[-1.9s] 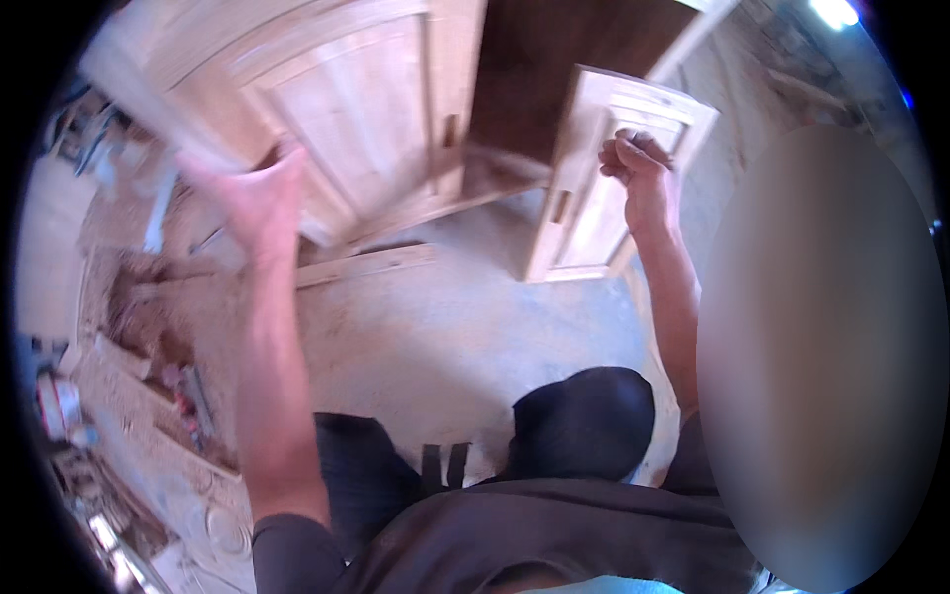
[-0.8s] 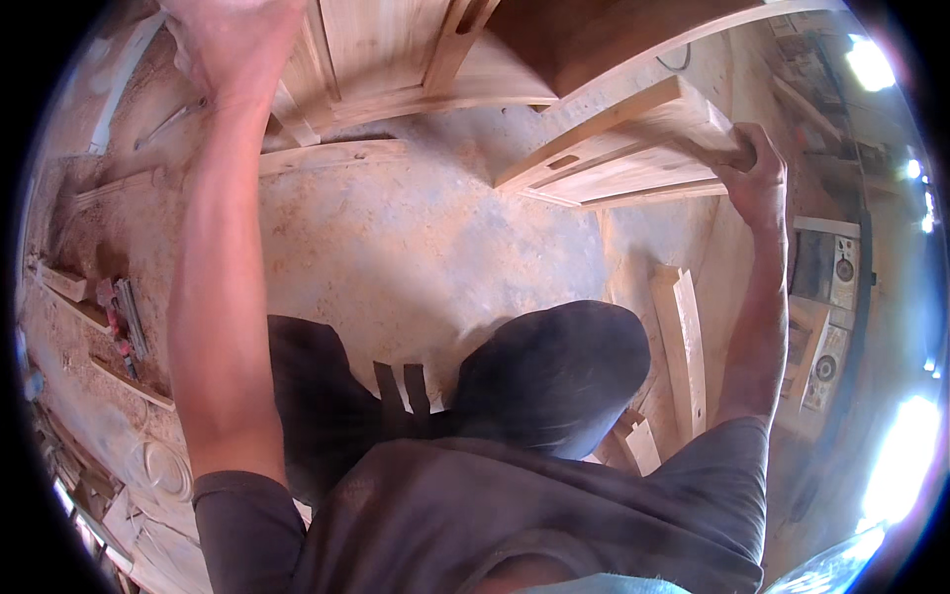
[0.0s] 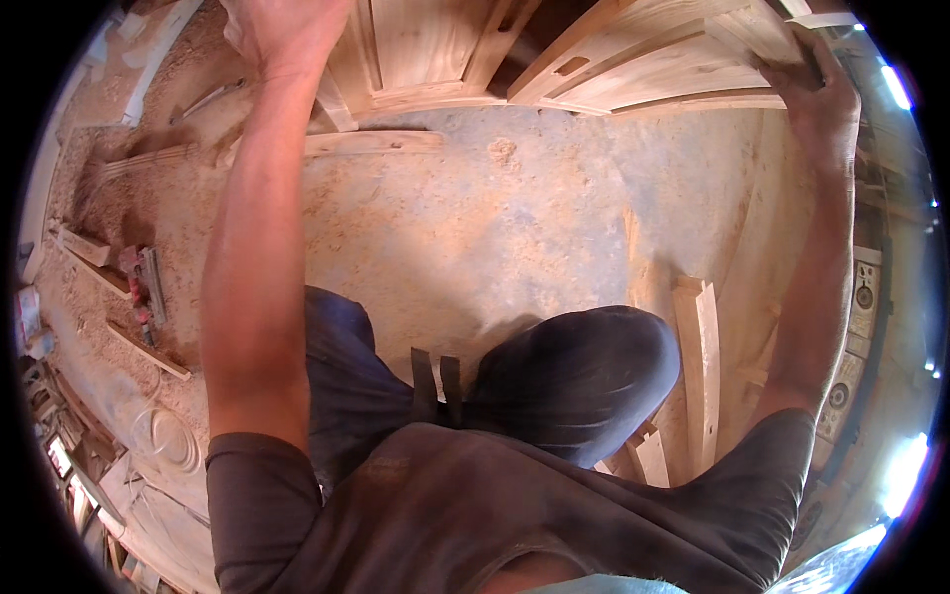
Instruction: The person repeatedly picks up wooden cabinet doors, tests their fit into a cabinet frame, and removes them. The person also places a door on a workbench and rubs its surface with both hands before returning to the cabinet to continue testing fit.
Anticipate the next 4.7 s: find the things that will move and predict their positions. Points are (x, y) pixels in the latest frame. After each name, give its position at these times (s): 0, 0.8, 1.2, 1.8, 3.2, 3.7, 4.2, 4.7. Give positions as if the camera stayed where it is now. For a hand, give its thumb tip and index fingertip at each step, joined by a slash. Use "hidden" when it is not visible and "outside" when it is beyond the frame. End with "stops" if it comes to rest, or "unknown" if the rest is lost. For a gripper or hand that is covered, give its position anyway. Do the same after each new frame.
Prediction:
narrow wooden cabinet door with recessed handle: (653, 62) (632, 48) (638, 41) (640, 19) (593, 24) (563, 21) (608, 34) (641, 16)
wide wooden cabinet door with recessed handle: (423, 42) (424, 30) outside outside outside outside outside outside
right hand: (764, 61)/(779, 29) (733, 24)/outside (732, 20)/outside (720, 36)/(776, 49) (566, 103)/(572, 104) (559, 95)/(558, 91) (558, 85)/(561, 87) (524, 41)/(534, 44)

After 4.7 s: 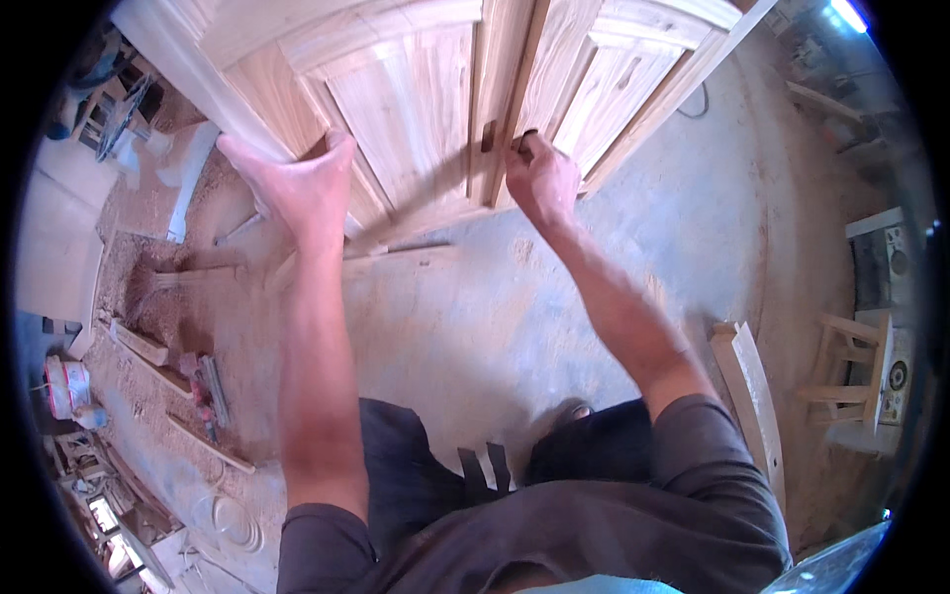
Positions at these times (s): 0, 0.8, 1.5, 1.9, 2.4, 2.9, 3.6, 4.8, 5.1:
narrow wooden cabinet door with recessed handle: (601, 97) (588, 97) (669, 229) (630, 158) (649, 179) (628, 175) stops
wide wooden cabinet door with recessed handle: (401, 111) (399, 107) (397, 120) (397, 112) (395, 109) (386, 109) (430, 200) (151, 588) hidden
left hand: (335, 132)/(220, 147) (333, 134)/(220, 146) (333, 132)/(218, 146) (333, 133)/(223, 147) (321, 138)/(227, 135) (318, 140)/(218, 142) (332, 252)/(273, 226) unknown
right hand: (510, 153)/(521, 151) (506, 142)/(513, 142) (604, 221)/(611, 225) (559, 193)/(570, 196) (578, 201)/(590, 204) (540, 175)/(555, 160) (565, 139)/(525, 154) outside unknown

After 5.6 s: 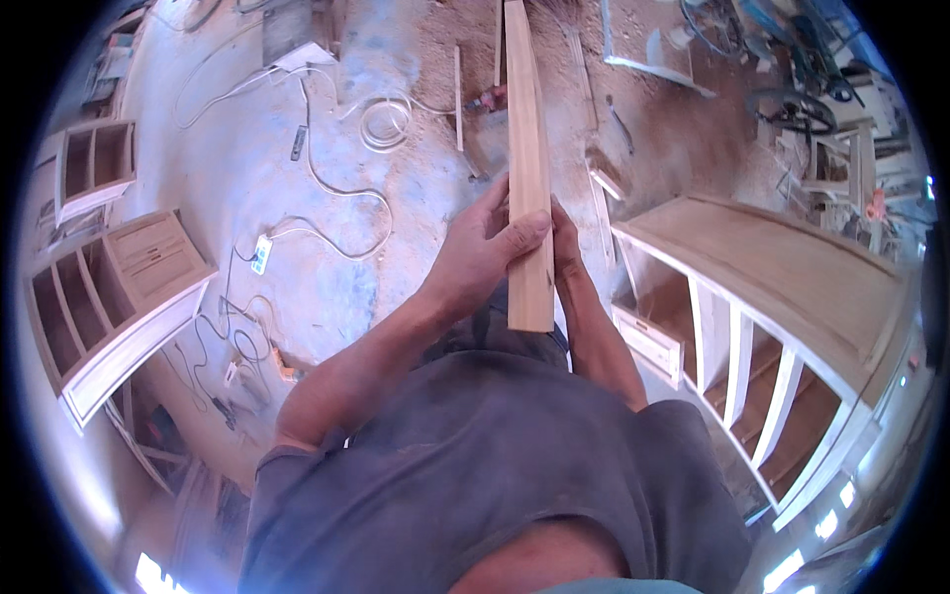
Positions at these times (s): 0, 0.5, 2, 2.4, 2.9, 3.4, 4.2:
wide wooden cabinet door with recessed handle: (527, 166) (510, 81) outside (320, 8) outside hidden hidden
left hand: (542, 216)/(528, 178) (483, 112)/(491, 86) (221, 56)/(239, 49) (269, 50)/(290, 49) outside unknown
right hand: (548, 198)/(517, 191) (555, 118)/(526, 119) outside (368, 37)/(393, 28) outside unknown

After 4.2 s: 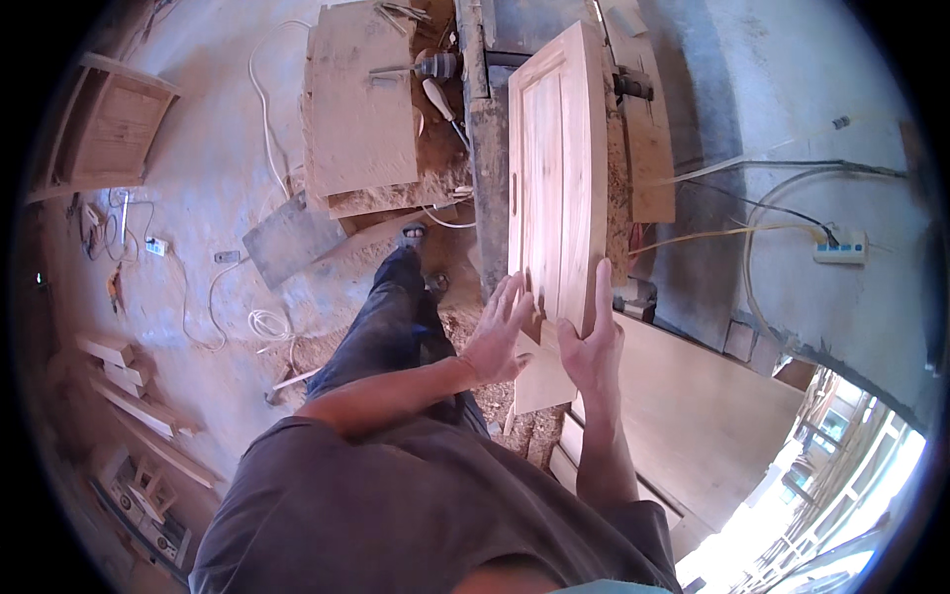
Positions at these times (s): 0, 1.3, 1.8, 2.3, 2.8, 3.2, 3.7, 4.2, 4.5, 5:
wide wooden cabinet door with recessed handle: (555, 181) (562, 115) (556, 40) (546, 2) outside (562, 18) (562, 172) (556, 193) (556, 183) (554, 171)
left hand: (528, 355)/(528, 294) (578, 259)/(567, 210) (569, 140)/(568, 76) (572, 68)/(559, 14) (567, 44)/outside (582, 135)/(579, 70) (562, 331)/(566, 282) (562, 321)/(561, 278) (565, 314)/(561, 270) (564, 302)/(563, 258)
right hand: (568, 322)/(608, 264) (584, 222)/(621, 161) (582, 72)/(611, 28) (574, 10)/outside outside (594, 66)/(628, 23) (581, 310)/(621, 252) (577, 302)/(614, 243) (576, 295)/(615, 233) (581, 279)/(616, 219)

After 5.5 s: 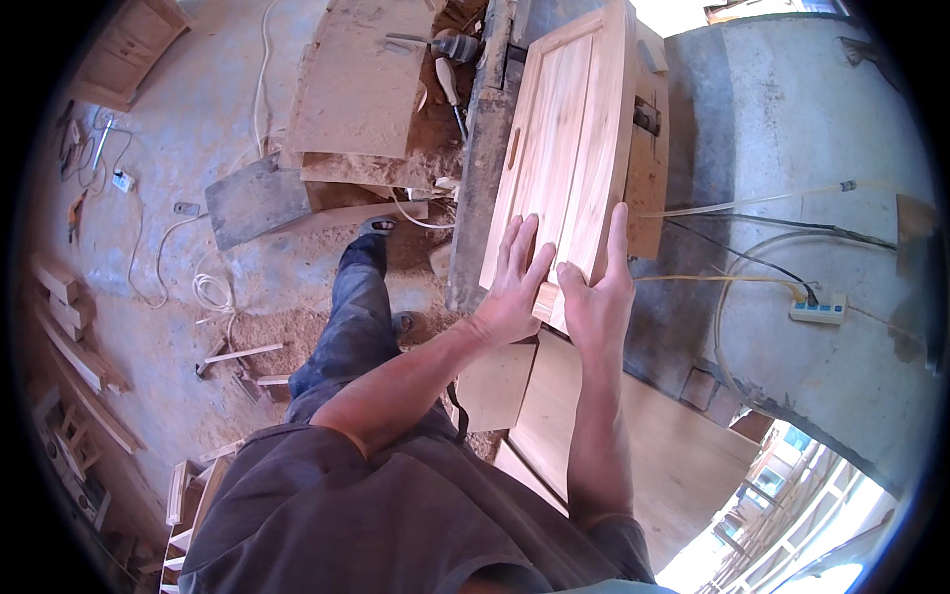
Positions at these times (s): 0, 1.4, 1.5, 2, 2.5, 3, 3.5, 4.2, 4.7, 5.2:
wide wooden cabinet door with recessed handle: (561, 156) (580, 57) (582, 46) (584, 7) outside outside (224, 271) (172, 406) (139, 452) (146, 472)
left hand: (535, 303)/(556, 245) (567, 171)/(582, 99) (571, 152)/(586, 84) (585, 86)/(594, 29) (587, 43)/outside (381, 87)/(363, 75) (225, 422)/(206, 351) (136, 417)/(131, 408) (142, 452)/(136, 450) (146, 478)/(149, 482)
right hand: (574, 269)/(623, 210) (605, 100)/(644, 64) (606, 84)/(645, 52) (611, 30)/(642, 8) outside (601, 55)/(611, 33) (389, 269)/(364, 258) (210, 380)/(217, 394) (156, 319)/(161, 297) (167, 244)/(172, 244)

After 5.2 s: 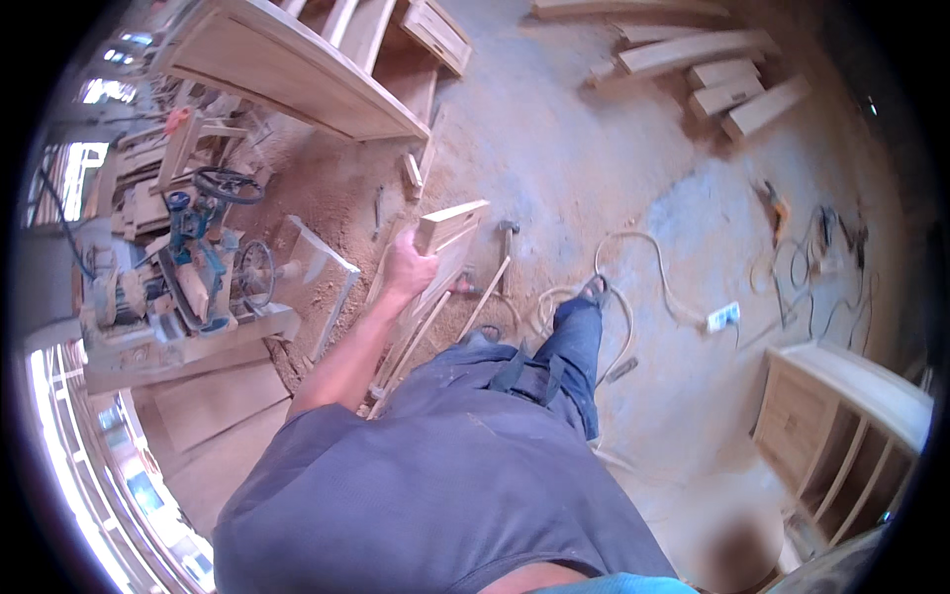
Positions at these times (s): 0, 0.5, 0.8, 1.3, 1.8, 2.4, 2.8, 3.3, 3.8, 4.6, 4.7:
wide wooden cabinet door with recessed handle: (438, 260) (434, 214) (448, 157) (432, 65) (414, 55) (406, 44) (402, 78) (391, 76) (394, 78) (404, 81) (405, 81)
left hand: (432, 251)/(426, 229) (421, 202)/(411, 198) (441, 153)/(432, 150) (428, 77)/(425, 71) (415, 56)/(408, 52) (396, 56)/(388, 45) (403, 95)/(402, 101) (385, 100)/(385, 102) (393, 92)/(373, 117) (390, 91)/(371, 108) (390, 90)/(371, 109)
right hand: (575, 450)/(578, 436) (710, 305)/(716, 295) (698, 267)/(702, 264) (594, 42)/(602, 47) (528, 25)/(524, 29) (430, 65)/(414, 54) (423, 70)/(412, 68) (412, 69)/(402, 68) stops

